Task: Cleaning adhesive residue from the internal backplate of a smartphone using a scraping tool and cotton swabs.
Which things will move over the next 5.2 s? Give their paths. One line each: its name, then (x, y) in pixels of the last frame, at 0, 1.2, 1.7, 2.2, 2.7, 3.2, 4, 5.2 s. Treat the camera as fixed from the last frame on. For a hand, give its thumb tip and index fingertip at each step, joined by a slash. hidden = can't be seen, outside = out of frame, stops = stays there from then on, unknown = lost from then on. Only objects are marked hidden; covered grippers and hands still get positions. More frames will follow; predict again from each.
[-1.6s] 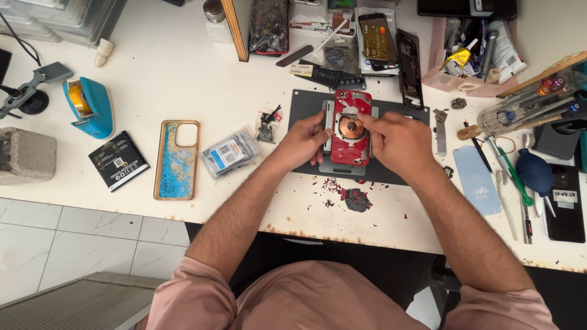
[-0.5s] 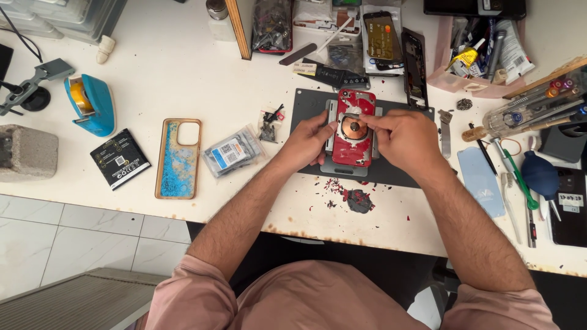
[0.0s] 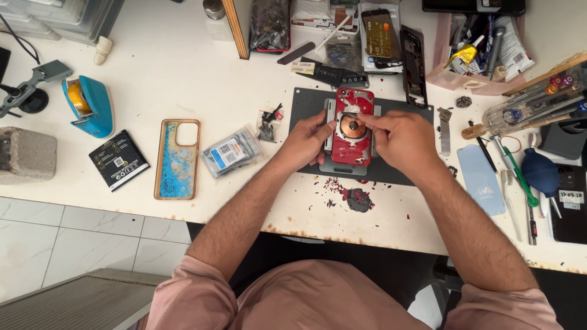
thin metal scraping knife: (352, 115) (367, 114) (355, 116) (352, 116) (351, 115) (353, 116) (356, 112) (317, 98)
left hand: (331, 124)/(331, 115) (334, 127)/(333, 121) (331, 123)/(330, 117) (330, 122)/(326, 116) (330, 123)/(326, 115) (330, 123)/(326, 115) (330, 123)/(328, 116) (326, 121)/(334, 131)
right hand: (376, 126)/(361, 118) (381, 120)/(374, 113) (371, 126)/(364, 117) (375, 128)/(359, 119) (376, 133)/(361, 121) (372, 127)/(362, 122) (374, 124)/(362, 117) (413, 118)/(424, 107)

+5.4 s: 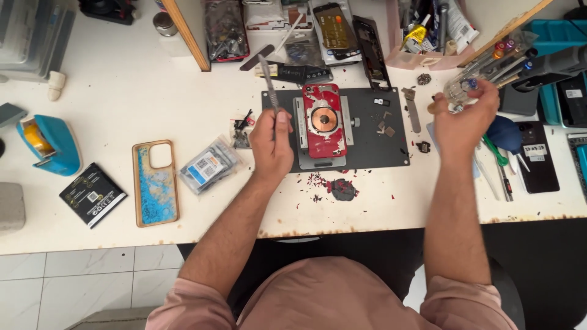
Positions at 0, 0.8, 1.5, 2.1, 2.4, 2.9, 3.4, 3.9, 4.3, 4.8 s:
thin metal scraping knife: (271, 92) (271, 86) (273, 84) (274, 85) (276, 85) (277, 85) (277, 84) (277, 85) (283, 87) (291, 90)
small brownish dropper bottle: (437, 107) (390, 95) (339, 104) (336, 105) (334, 105) (332, 104) (333, 104) (339, 97) (425, 73) (438, 105)
right hand: (442, 96)/(477, 81) (378, 103)/(388, 84) (333, 109)/(335, 96) (331, 106)/(329, 97) (329, 105)/(327, 95) (328, 104)/(326, 95) (328, 104)/(324, 95) (335, 101)/(331, 91) (417, 80)/(431, 53) (430, 110)/(439, 101)

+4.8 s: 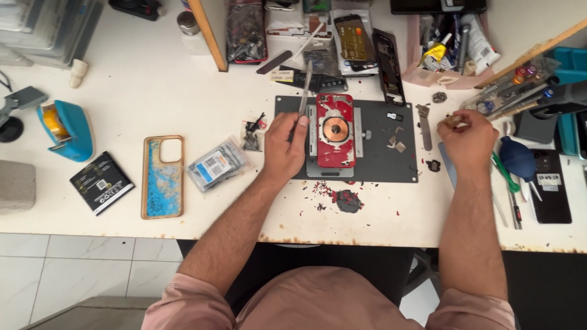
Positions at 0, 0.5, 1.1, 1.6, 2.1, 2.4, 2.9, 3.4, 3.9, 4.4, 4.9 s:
thin metal scraping knife: (305, 97) (337, 144) (375, 99) (352, 109) (338, 121) stops
left hand: (304, 120)/(305, 124) (328, 145)/(329, 141) (300, 117)/(293, 111) (307, 131)/(309, 114) (314, 132)/(311, 119) stops
right hand: (443, 126)/(453, 118) (369, 135)/(370, 123) (371, 100)/(362, 92) (360, 118)/(355, 108) (355, 133)/(347, 124) (352, 133)/(343, 125) (355, 135)/(340, 127) (354, 141)/(339, 128) (350, 136)/(341, 127) (353, 135)/(344, 127) (356, 136)/(344, 130)

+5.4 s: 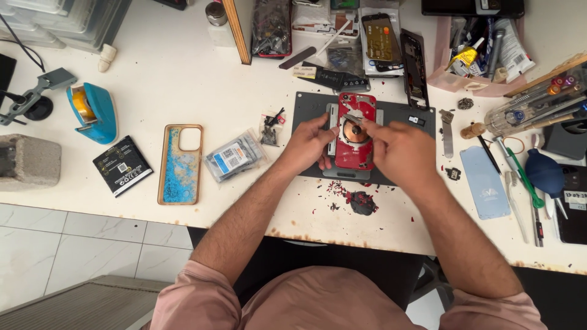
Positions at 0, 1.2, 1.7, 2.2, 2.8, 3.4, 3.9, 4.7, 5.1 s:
right hand: (377, 138)/(364, 128) (369, 140)/(360, 129) (371, 136)/(364, 128) (371, 136)/(364, 127) (369, 126)/(363, 120) (372, 130)/(368, 124) (373, 131)/(370, 122) (364, 134)/(361, 125) (362, 137)/(358, 127)

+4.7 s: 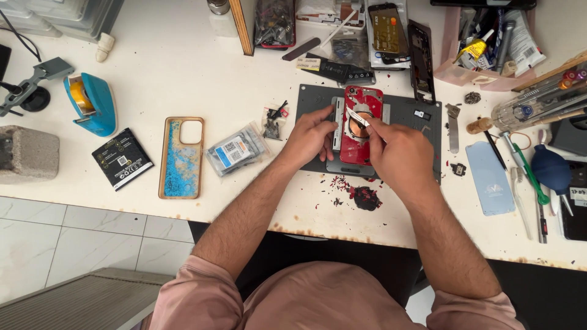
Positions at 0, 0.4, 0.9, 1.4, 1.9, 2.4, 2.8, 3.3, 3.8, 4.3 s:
thin metal scraping knife: (361, 120) (360, 123) (360, 122) (356, 122) (358, 123) (358, 122) (358, 121) (356, 122) (378, 122) (365, 120)

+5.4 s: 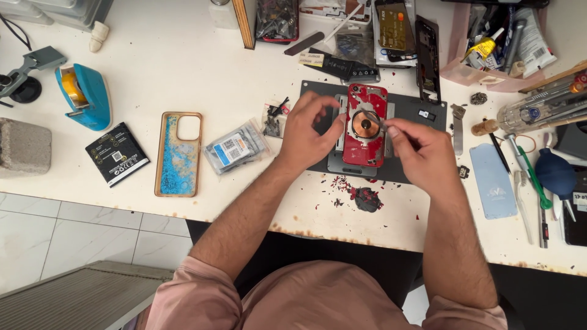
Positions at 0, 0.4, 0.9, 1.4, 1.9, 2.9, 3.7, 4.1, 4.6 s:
thin metal scraping knife: (380, 126) (371, 134) (395, 127) (387, 124) (371, 121) (367, 120) (368, 122) (368, 119) (371, 116)
left hand: (342, 115)/(338, 103) (354, 125)/(353, 116) (359, 153)/(362, 149) (340, 194)/(340, 192) (341, 132)/(329, 106) (340, 134)/(340, 115) stops
right hand: (393, 130)/(384, 125) (384, 139)/(374, 133) (411, 137)/(404, 131) (391, 127)/(386, 116) (380, 129)/(374, 120) (385, 134)/(373, 124) (385, 133)/(372, 124) (387, 136)/(370, 122) (386, 130)/(377, 120)

